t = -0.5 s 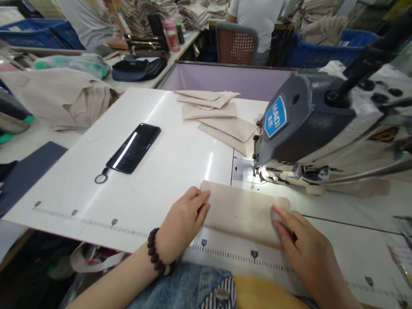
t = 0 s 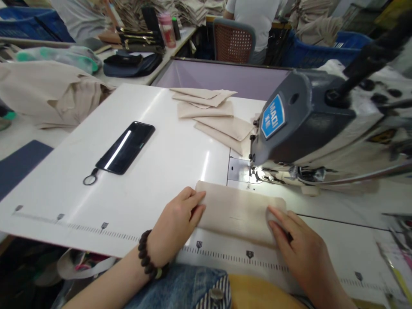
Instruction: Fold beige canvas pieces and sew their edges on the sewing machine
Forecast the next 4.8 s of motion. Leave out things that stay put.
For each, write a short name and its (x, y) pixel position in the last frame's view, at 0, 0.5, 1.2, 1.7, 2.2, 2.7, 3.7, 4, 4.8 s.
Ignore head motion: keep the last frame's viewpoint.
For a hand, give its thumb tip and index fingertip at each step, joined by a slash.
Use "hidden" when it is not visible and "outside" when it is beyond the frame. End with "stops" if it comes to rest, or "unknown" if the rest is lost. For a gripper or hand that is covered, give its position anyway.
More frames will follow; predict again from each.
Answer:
beige canvas piece: (238, 213) (236, 211) (234, 210) (235, 212) (229, 210) (234, 185) (238, 168) (240, 165) (239, 164)
left hand: (202, 203)/(208, 195) (205, 204)/(207, 194) (205, 203)/(207, 195) (213, 211)/(229, 207) (219, 217)/(209, 184) (236, 190)/(233, 170) (244, 184)/(250, 172) (244, 184)/(249, 173) unknown
right hand: (274, 223)/(267, 209) (276, 219)/(267, 208) (276, 217)/(274, 204) (264, 223)/(247, 212) (246, 226)/(240, 206) (259, 214)/(249, 206) (257, 200)/(250, 188) stops

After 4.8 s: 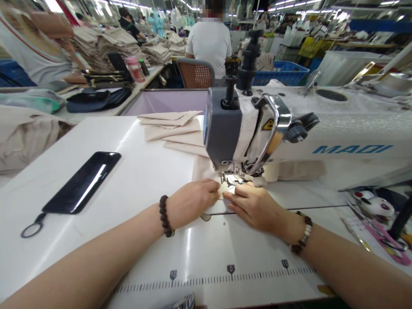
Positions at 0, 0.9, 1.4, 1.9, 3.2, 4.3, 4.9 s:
beige canvas piece: (207, 174) (204, 163) (202, 161) (183, 208) (180, 175) hidden (197, 210)
right hand: (228, 205)/(224, 197) (231, 197)/(226, 189) (232, 197)/(226, 190) (234, 215)/(233, 211) (229, 196)/(225, 187) (230, 197)/(222, 189) (232, 199)/(227, 193)

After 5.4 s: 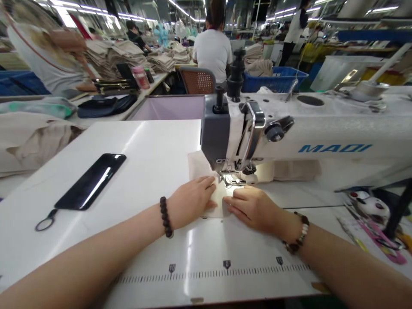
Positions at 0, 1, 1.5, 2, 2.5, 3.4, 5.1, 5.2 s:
beige canvas piece: (206, 182) (205, 172) (203, 170) (201, 164) (201, 162) (181, 198) (194, 133) (194, 133)
left hand: (215, 203)/(216, 189) (216, 194)/(217, 180) (217, 198)/(217, 197) (216, 191)/(218, 193) (216, 190)/(220, 187) (219, 218)/(217, 221) unknown
right hand: (229, 206)/(229, 207) (226, 201)/(224, 198) (226, 205)/(223, 202) (226, 197)/(222, 188) (226, 198)/(223, 191) (232, 207)/(228, 211) (235, 193)/(229, 185) (244, 185)/(243, 183)

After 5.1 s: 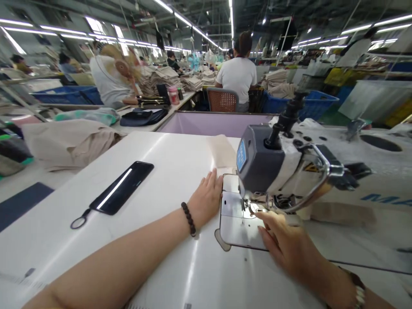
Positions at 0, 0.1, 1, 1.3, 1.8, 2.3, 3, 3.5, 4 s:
beige canvas piece: hidden hidden hidden (308, 206) (344, 249) outside (236, 266) stops
right hand: (265, 226)/(256, 214) (276, 218)/(274, 215) (300, 206)/(299, 214) (304, 209)/(302, 216) outside outside (287, 288)/(274, 270) (281, 284)/(272, 265) (277, 286)/(271, 264)

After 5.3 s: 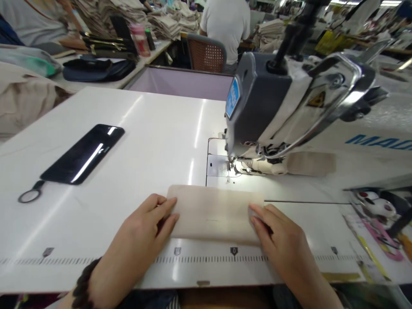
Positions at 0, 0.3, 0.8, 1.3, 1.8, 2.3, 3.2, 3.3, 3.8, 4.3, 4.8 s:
beige canvas piece: (214, 214) (213, 213) (212, 213) (219, 214) (215, 212) (208, 212) (215, 159) (215, 159) (215, 157) (215, 157) (212, 149)
left hand: (178, 211)/(179, 202) (178, 213)/(178, 203) (179, 214)/(177, 203) (180, 216)/(191, 199) (224, 231)/(216, 194) (181, 222)/(177, 193) (225, 182)/(225, 175) (225, 182)/(226, 174) (226, 180)/(227, 172) (226, 182)/(225, 181) unknown
right hand: (256, 217)/(248, 208) (258, 214)/(247, 207) (257, 215)/(248, 209) (256, 215)/(252, 210) (218, 230)/(217, 201) (220, 228)/(218, 202) (242, 187)/(231, 183) (242, 186)/(231, 182) (243, 185)/(230, 180) (242, 189)/(232, 184) (245, 183)/(231, 174)

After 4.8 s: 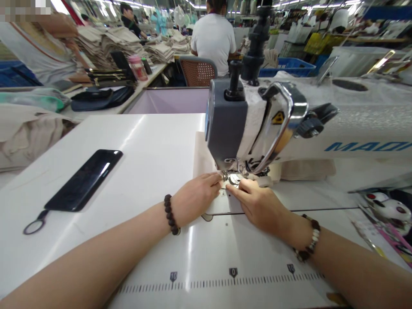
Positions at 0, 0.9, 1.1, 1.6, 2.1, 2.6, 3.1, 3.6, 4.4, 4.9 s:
beige canvas piece: (205, 163) (181, 181) (181, 198) (182, 198) (183, 180) (182, 170) (187, 145) (205, 194) (207, 173) (208, 171)
right hand: (241, 195)/(227, 187) (242, 196)/(227, 185) (243, 196)/(227, 187) (238, 211)/(233, 213) (241, 197)/(229, 192) (242, 196)/(228, 188) (243, 197)/(229, 190) (243, 197)/(230, 192) stops

